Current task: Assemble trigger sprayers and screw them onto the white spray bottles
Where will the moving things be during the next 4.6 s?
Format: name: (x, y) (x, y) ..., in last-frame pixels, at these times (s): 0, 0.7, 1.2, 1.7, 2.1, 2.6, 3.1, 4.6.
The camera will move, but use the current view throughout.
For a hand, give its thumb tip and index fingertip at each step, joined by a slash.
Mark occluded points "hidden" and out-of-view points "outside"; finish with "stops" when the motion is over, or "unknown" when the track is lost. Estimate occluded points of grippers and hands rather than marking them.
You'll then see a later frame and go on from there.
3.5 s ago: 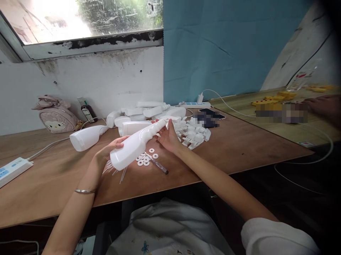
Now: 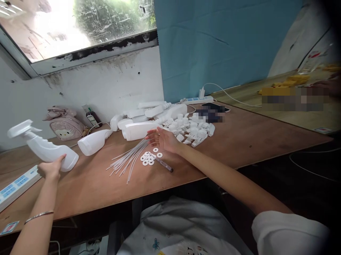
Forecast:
white trigger sprayer head: hidden hidden hidden hidden (161, 131) (154, 139) (149, 145) (147, 146)
small white ring gasket: hidden hidden hidden hidden hidden (145, 152) (142, 144) (145, 145)
right hand: (157, 127)/(149, 133) (155, 132)/(148, 135) (154, 140)/(152, 140) (163, 134)/(161, 130) (164, 133)/(165, 130) (155, 142)/(154, 139) (151, 148)/(146, 143) (149, 149)/(147, 145)

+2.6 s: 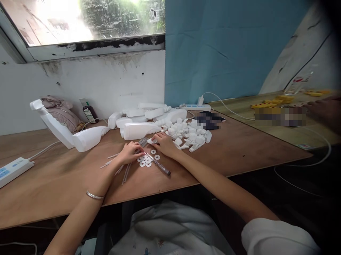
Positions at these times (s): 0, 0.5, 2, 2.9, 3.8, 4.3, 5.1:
white trigger sprayer head: (153, 140) (147, 146) stops
small white ring gasket: (143, 153) (141, 144) (143, 146) stops
left hand: (145, 153)/(143, 154) (142, 143)/(141, 145) (145, 149)/(142, 147) (145, 149)/(142, 148) (145, 148)/(143, 147) (145, 150)/(144, 147) (135, 145)/(134, 147)
right hand: (154, 143)/(152, 141) (150, 149)/(145, 144) (148, 150)/(146, 146) (146, 150)/(146, 147) (146, 150)/(146, 146) (146, 152)/(147, 144) (146, 151)/(148, 143)

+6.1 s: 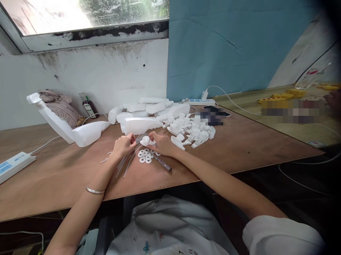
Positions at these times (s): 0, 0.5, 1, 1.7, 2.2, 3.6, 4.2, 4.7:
thin translucent dip tube: (128, 157) (136, 156) (137, 142) (147, 209) (147, 209) (115, 233) (129, 93) (153, 106)
left hand: (135, 142)/(134, 142) (134, 130)/(131, 126) (134, 132)/(133, 132) (136, 150)/(141, 148) (140, 147)/(142, 148) (141, 146)/(142, 146) (143, 142)/(145, 137) (145, 142)/(145, 138)
right hand: (147, 146)/(150, 138) (148, 146)/(150, 138) (148, 146)/(149, 138) (148, 146)/(150, 138) (148, 146)/(150, 139) (145, 228)/(140, 227) (149, 118)/(145, 123) (149, 123)/(148, 127)

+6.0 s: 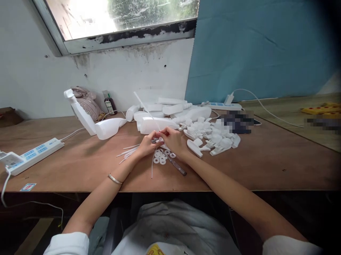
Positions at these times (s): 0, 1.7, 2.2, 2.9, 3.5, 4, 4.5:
white plastic bottle: (155, 125) (155, 125) (155, 124) (121, 113) (125, 116) (136, 122) (140, 124)
white trigger sprayer head: (161, 142) (170, 124) (202, 107) (212, 110) (217, 107) (185, 116) (178, 124)
thin translucent dip tube: (145, 109) (131, 100) (174, 79) (175, 100) (176, 103) (168, 117) hidden
left hand: (164, 142)/(161, 138) (157, 131)/(153, 125) (148, 130)/(139, 119) (106, 117)/(107, 115) (110, 118)/(112, 115) (120, 118)/(121, 117) (125, 118)/(127, 119)
right hand: (160, 133)/(161, 135) (166, 123)/(166, 121) (205, 104)/(203, 106) (216, 108)/(213, 109) (218, 105)/(218, 108) (180, 118)/(184, 113) (170, 129)/(172, 121)

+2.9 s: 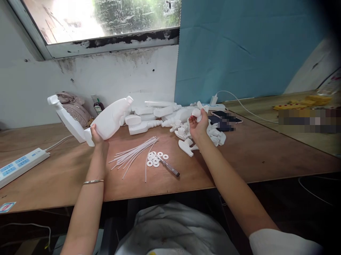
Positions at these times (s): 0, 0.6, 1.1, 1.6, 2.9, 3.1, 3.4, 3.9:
white plastic bottle: (111, 118) (116, 122) (128, 126) (131, 128) (134, 125) stops
white trigger sprayer head: (198, 112) (203, 109) (174, 119) (168, 127) (170, 125) stops
thin translucent dip tube: (164, 103) (165, 107) (158, 120) hidden hidden hidden hidden hidden
left hand: (95, 124)/(97, 121) (100, 124)/(102, 121) (111, 123)/(112, 123) (115, 124)/(118, 125) (113, 123)/(110, 121) (119, 127)/(112, 119) (121, 131)/(115, 120) (108, 121)/(109, 125)
right hand: (202, 110)/(200, 111) (203, 107)/(204, 110) (169, 121)/(173, 116) (161, 132)/(162, 125) (160, 130)/(164, 123) (161, 127)/(165, 124) (163, 126)/(167, 123) (162, 130)/(165, 124)

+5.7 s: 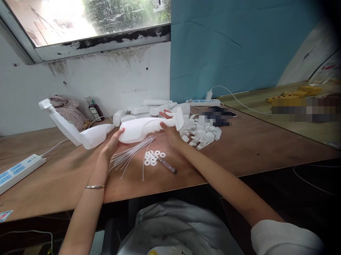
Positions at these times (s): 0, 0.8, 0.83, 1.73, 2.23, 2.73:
white plastic bottle: (140, 129) (143, 131) (143, 131) (143, 129) (61, 107) (66, 135)
white trigger sprayer head: (177, 118) (180, 118) (180, 118) (173, 119) (20, 56) (44, 107)
left hand: (125, 128)/(129, 129) (128, 129)/(130, 126) (128, 129)/(130, 125) (139, 141)/(136, 124) (85, 127)/(72, 120) (76, 145)/(68, 146)
right hand: (161, 122)/(159, 115) (165, 119)/(164, 117) (165, 119)/(163, 117) (162, 122)/(161, 115) (152, 131)/(154, 121) (149, 136)/(149, 127)

